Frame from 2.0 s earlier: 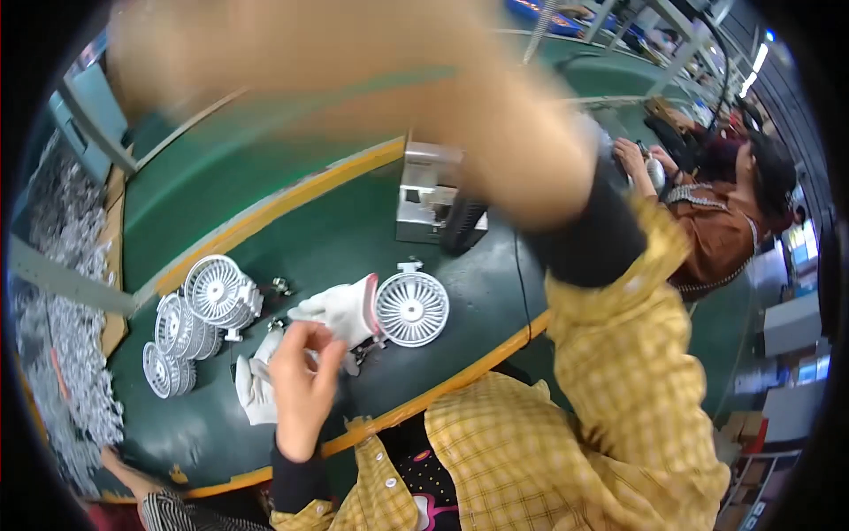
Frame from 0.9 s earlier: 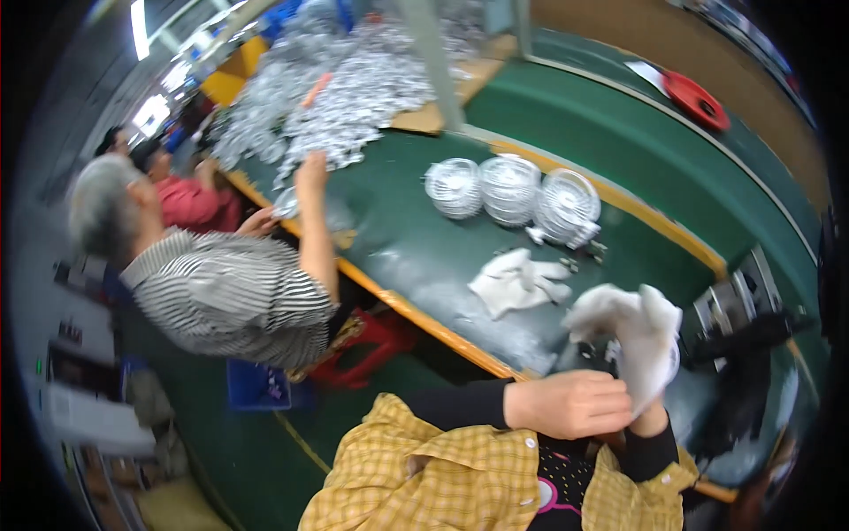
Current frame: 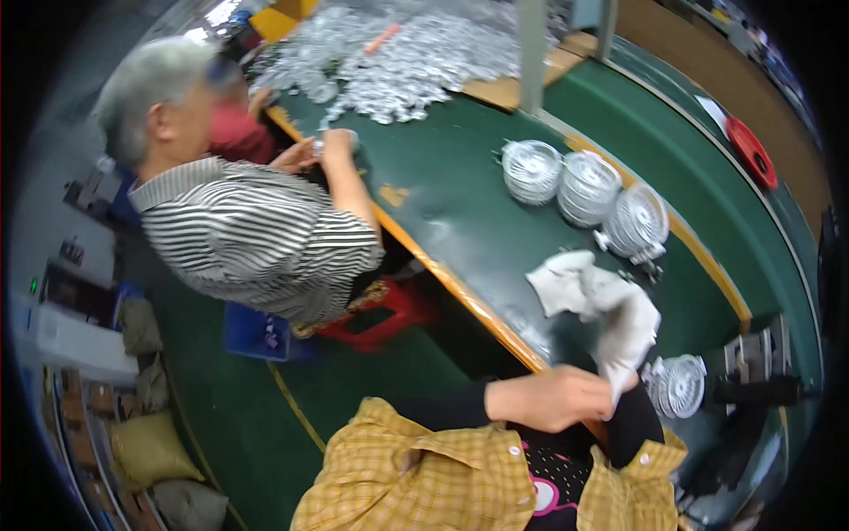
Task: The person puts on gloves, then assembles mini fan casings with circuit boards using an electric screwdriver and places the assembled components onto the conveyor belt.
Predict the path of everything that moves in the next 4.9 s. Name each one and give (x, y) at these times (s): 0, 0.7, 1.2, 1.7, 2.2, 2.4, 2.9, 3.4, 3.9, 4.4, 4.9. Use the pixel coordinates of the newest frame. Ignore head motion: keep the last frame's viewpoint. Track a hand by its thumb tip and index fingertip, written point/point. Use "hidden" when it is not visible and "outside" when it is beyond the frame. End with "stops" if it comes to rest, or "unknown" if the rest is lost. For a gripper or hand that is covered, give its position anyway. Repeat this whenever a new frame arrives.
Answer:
black electric screwdriver: (756, 390) (756, 390) (756, 390) (756, 390) (756, 390) (756, 390) (756, 390) (756, 390) (791, 395) (789, 384) (735, 394)
white fan casing with circuit board: (682, 386) (682, 386) (682, 386) (682, 386) (682, 386) (682, 386) (682, 386) (667, 370) (683, 376) (692, 378) (701, 370)
left hand: (592, 420)/(596, 414) (560, 313)/(576, 301) (589, 340)/(606, 338) (662, 274)/(691, 279) (660, 438)/(679, 412) (650, 465)/(667, 462) (644, 392)/(670, 370) (630, 402)/(640, 391) (641, 406)/(649, 391) (646, 408)/(651, 395) (653, 410)/(657, 395)
right hand: (611, 289)/(596, 280) (571, 320)/(569, 310) (605, 344)/(604, 332) (621, 365)/(616, 366) (634, 408)/(646, 391) (660, 392)/(673, 381) (688, 421)/(693, 408) (730, 420)/(747, 418) (785, 400)/(780, 368) (792, 416)/(778, 355) (739, 390)/(719, 358)

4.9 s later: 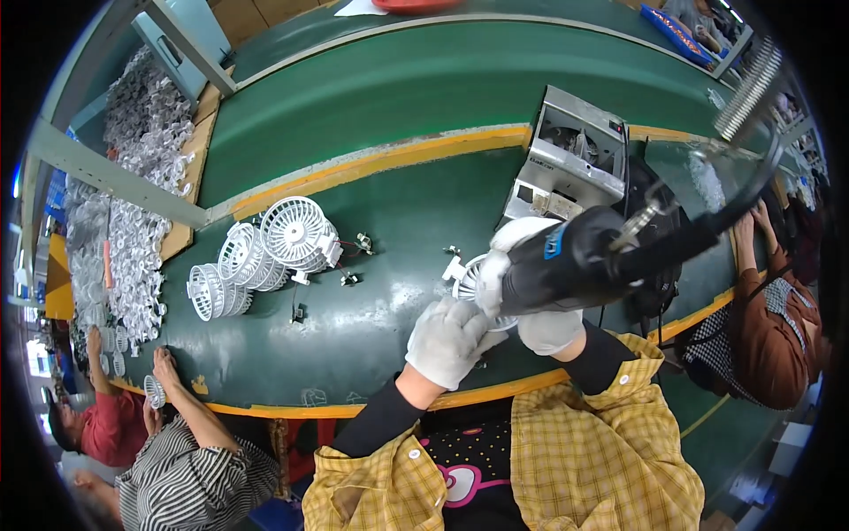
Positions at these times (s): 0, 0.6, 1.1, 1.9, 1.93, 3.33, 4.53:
black electric screwdriver: (557, 265) (689, 226) (627, 202) (538, 224) (539, 221) (527, 264) (526, 239)
white fan casing with circuit board: (483, 289) (465, 263) (471, 97) stops
white fan casing with circuit board: hidden (493, 298) (486, 289) (487, 290) (488, 290) (481, 292) (393, 117)
left hand: (500, 337)/(487, 324) (471, 312)/(460, 301) (487, 331)/(484, 315) (480, 331)/(482, 306) (480, 331)/(483, 306) (492, 325)/(484, 306) (485, 332)/(480, 322)
right hand: (551, 265)/(496, 252) (659, 251)/(605, 177) (658, 210)/(568, 168) (556, 232)/(493, 210) (552, 231)/(490, 212) (503, 300)/(474, 251) (533, 222)/(483, 230)

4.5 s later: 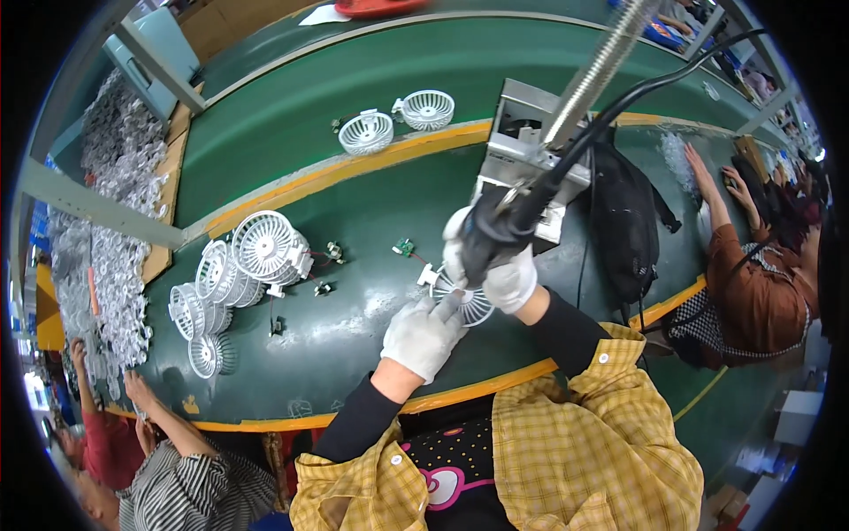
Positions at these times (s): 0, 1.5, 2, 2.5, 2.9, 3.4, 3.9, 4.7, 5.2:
black electric screwdriver: (491, 236) (565, 245) (521, 252) (533, 248) (541, 243) (540, 244) (532, 245) (546, 234) (606, 215)
white fan casing with circuit board: (462, 292) (473, 264) (403, 86) stops
white fan casing with circuit board: (264, 244) (264, 244) (264, 244) (264, 244) (264, 244) (279, 240) (311, 239) (446, 313) (431, 310)
left hand: (463, 331)/(456, 321) (456, 301)/(449, 291) (420, 159)/(388, 135) (437, 154)/(401, 118) (459, 185)/(426, 142) (318, 247)/(283, 230) (339, 249)/(307, 216) (440, 279)/(448, 252) (446, 370)/(435, 344)
right hand: (496, 218)/(448, 231) (573, 233)/(518, 224) (497, 258)/(492, 208) (514, 261)/(518, 212) (511, 249)/(510, 212) (504, 249)/(513, 208) (503, 246)/(508, 212) (500, 243)/(498, 205) (540, 216)/(554, 173)

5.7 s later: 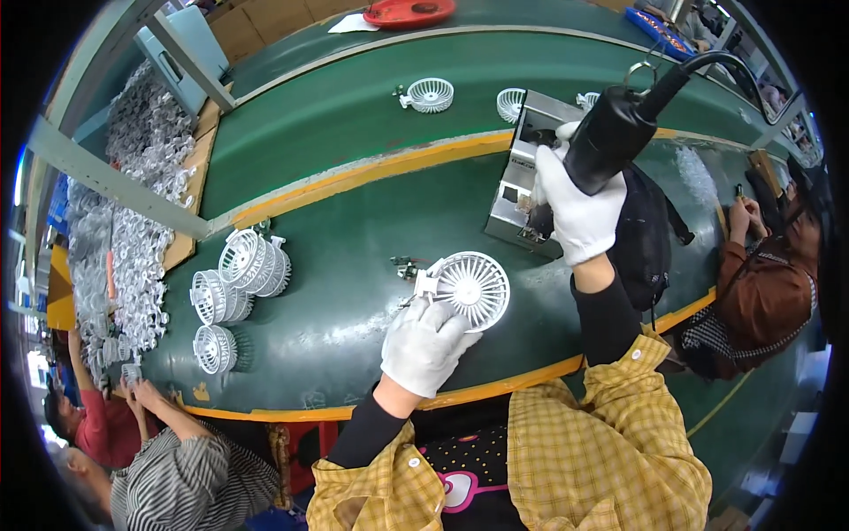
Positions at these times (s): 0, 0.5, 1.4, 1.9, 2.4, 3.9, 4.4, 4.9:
black electric screwdriver: (600, 151) (592, 198) (596, 163) (602, 158) (610, 187) (598, 228) (603, 250) (609, 279)
left hand: (474, 335)/(463, 329) (480, 339)/(466, 331) (504, 332)/(486, 316) (509, 326)/(489, 313) (512, 328)/(494, 313) (513, 327)/(489, 312) (513, 322)/(488, 309) (523, 329)/(503, 314)
right hand: (538, 157)/(556, 135) (500, 221)/(520, 173) (571, 138)/(561, 124) (576, 136)/(575, 157) (586, 173)/(584, 150) (644, 179)/(612, 173) unknown

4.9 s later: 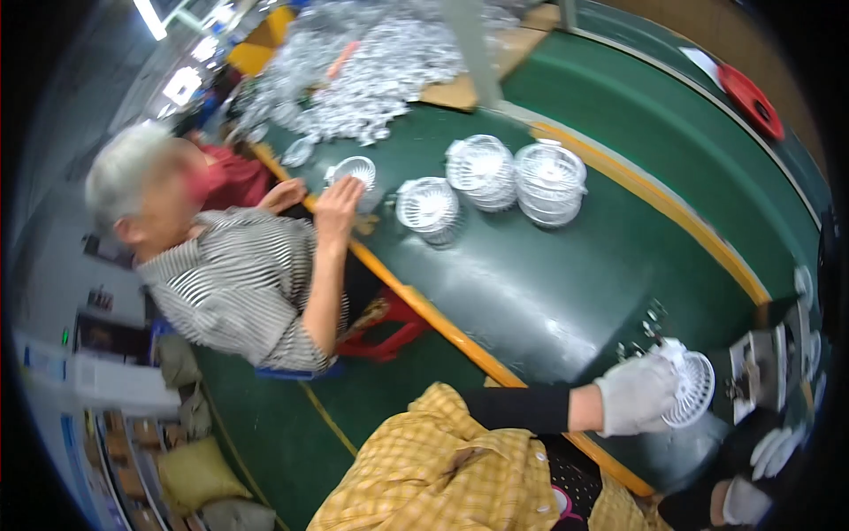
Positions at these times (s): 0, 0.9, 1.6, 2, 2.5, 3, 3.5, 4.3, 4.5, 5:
black electric screwdriver: (756, 458) (768, 418) (742, 413) hidden (796, 381) (768, 384) (765, 381) (786, 412) (747, 416) (736, 403)
white fan casing with circuit board: (686, 388) (660, 362) (658, 361) (661, 368) (609, 157) stops
left hand: (658, 427)/(655, 404) (644, 411)/(644, 395) (645, 411)/(644, 394) (645, 413)/(650, 396) (627, 410)/(633, 390) (630, 407)/(630, 389) (633, 407)/(630, 388) (636, 405)/(636, 389) (637, 408)/(638, 391) (640, 411)/(644, 390)

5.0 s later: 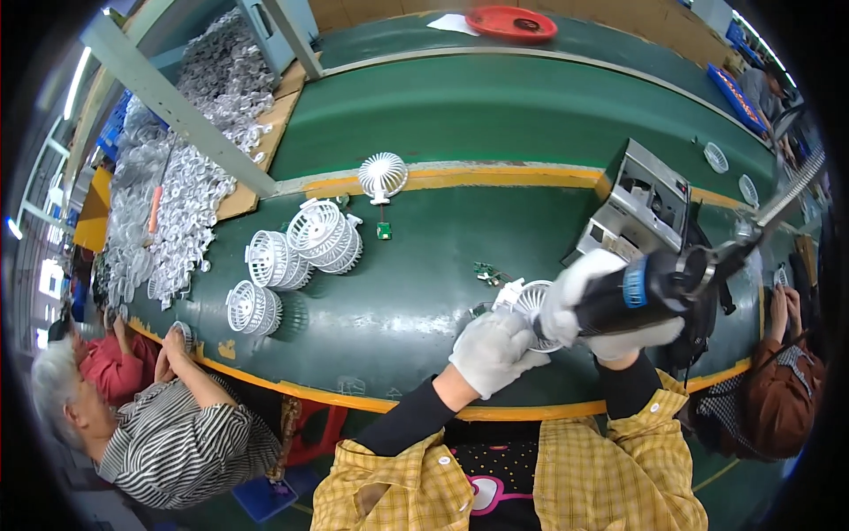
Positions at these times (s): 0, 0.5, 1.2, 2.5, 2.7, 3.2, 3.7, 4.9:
black electric screwdriver: (624, 297) (714, 320) (690, 227) (696, 228) (691, 242) (611, 284) (722, 272) (631, 283)
white fan casing with circuit board: (541, 315) (586, 142) stops
white fan casing with circuit board: hidden (527, 315) (541, 313) (550, 305) (553, 305) (547, 304) (468, 214) (391, 145)
white fan casing with circuit board: hidden hidden hidden hidden hidden hidden (544, 309) (563, 307)
left hand: (541, 360)/(529, 343) (470, 210)/(463, 184) (515, 360)/(513, 343) (538, 352)/(526, 337) (540, 349)/(529, 334) (541, 346)/(532, 331) (480, 271)/(473, 254) (553, 342)/(545, 333)
right hand: (672, 297)/(591, 282) (771, 364)/(723, 297) (731, 260)/(648, 203) (747, 272)/(666, 200) (738, 287)/(657, 217) (642, 271)/(575, 274) (770, 340)/(701, 234) (665, 308)/(625, 257)

